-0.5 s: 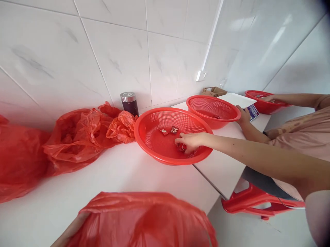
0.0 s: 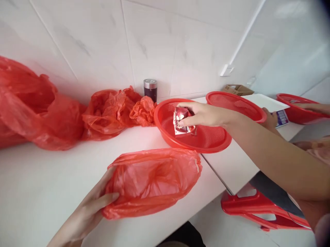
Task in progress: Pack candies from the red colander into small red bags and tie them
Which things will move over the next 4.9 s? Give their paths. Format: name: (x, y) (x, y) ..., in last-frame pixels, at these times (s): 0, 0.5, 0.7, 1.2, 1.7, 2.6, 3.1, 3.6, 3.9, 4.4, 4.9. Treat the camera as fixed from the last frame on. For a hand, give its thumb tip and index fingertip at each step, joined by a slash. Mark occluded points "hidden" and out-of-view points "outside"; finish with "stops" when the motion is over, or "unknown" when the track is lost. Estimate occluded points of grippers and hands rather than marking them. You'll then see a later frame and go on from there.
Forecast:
small red plastic bag: (152, 182) (152, 188) (154, 189) (153, 188) (152, 188) (148, 189) (133, 203) outside hidden hidden hidden
red candy packets: (184, 121) (150, 177) (156, 180) (156, 180) (156, 180) (156, 180) hidden hidden hidden hidden hidden
small wrapped candies: (183, 123) (183, 123) (183, 123) (181, 122) (176, 121) (130, 200) hidden hidden hidden hidden hidden
left hand: (117, 189)/(116, 165) (119, 195)/(119, 165) (120, 196)/(122, 166) (119, 193)/(124, 170) (117, 191)/(119, 167) (98, 212)/(104, 177) outside unknown
right hand: (178, 128)/(175, 123) (152, 188)/(146, 173) (155, 167)/(147, 158) (182, 123)/(186, 114) (175, 122)/(175, 122) (198, 177)/(193, 164) (222, 144)/(226, 135) (171, 120)/(163, 109) (135, 122)/(114, 121) unknown

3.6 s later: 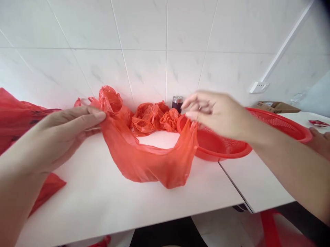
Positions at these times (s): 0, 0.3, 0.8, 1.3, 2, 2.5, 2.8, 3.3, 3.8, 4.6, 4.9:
small red plastic bag: (152, 161) (143, 162) (132, 180) (122, 160) (138, 167) (152, 152) (153, 163) (157, 164) (151, 163) (150, 156) (149, 156)
right hand: (189, 112)/(185, 108) (173, 112)/(166, 110) (114, 102)/(108, 97) (126, 136)/(125, 130) (142, 125)/(138, 129) (159, 121)/(159, 126) (160, 131)/(157, 134) (164, 142)/(161, 140) (156, 144)/(155, 146) (158, 141)/(159, 144) (156, 143)/(157, 142)

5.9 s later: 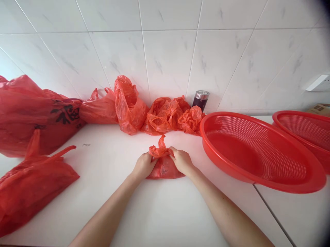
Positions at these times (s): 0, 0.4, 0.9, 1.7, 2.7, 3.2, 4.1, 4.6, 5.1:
small red plastic bag: (164, 165) (166, 168) (167, 173) (165, 175) (51, 191) (52, 189) (59, 191) (63, 192) (63, 192)
left hand: (156, 158)/(153, 163) (160, 157)/(160, 149) (161, 153)/(166, 150) (148, 168)/(148, 159) (28, 181)/(24, 174) (26, 189)/(19, 184) unknown
right hand: (170, 154)/(169, 156) (168, 157)/(164, 151) (169, 145)/(167, 150) (175, 142)/(177, 154) (169, 151)/(170, 154) (169, 153)/(170, 155) stops

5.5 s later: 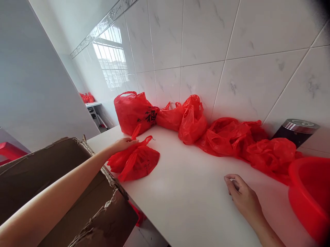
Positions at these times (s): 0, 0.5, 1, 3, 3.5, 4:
left hand: (137, 143)/(134, 146) (134, 146)/(134, 139) (139, 154)/(137, 151) (307, 214)/(285, 198) outside unknown

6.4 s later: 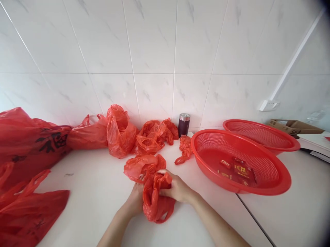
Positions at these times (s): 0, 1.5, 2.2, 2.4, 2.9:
bunch of crumpled red bags: (157, 196) (185, 110) (159, 118) stops
small red plastic bag: (143, 167) (149, 175) (141, 199) (145, 195) (153, 180)
left hand: (154, 195)/(154, 196) (138, 173)/(139, 177) (133, 172)/(133, 177) (130, 169)/(130, 172) (115, 177)/(125, 169)
right hand: (158, 194)/(156, 176) (178, 119)/(184, 112) (168, 201)/(162, 199) (171, 184)/(166, 185) (181, 171)/(171, 164)

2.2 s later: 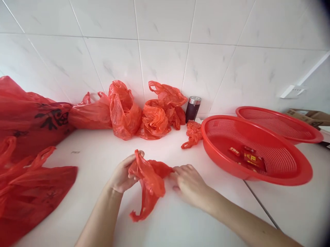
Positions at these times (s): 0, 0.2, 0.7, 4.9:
small red plastic bag: (150, 180) (153, 176) (162, 163) (170, 189)
left hand: (141, 154)/(141, 159) (137, 151)/(137, 154) (123, 158)/(133, 150) (143, 185)/(141, 178)
right hand: (176, 183)/(170, 181) (184, 169)/(177, 169) (191, 156)/(180, 149) unknown

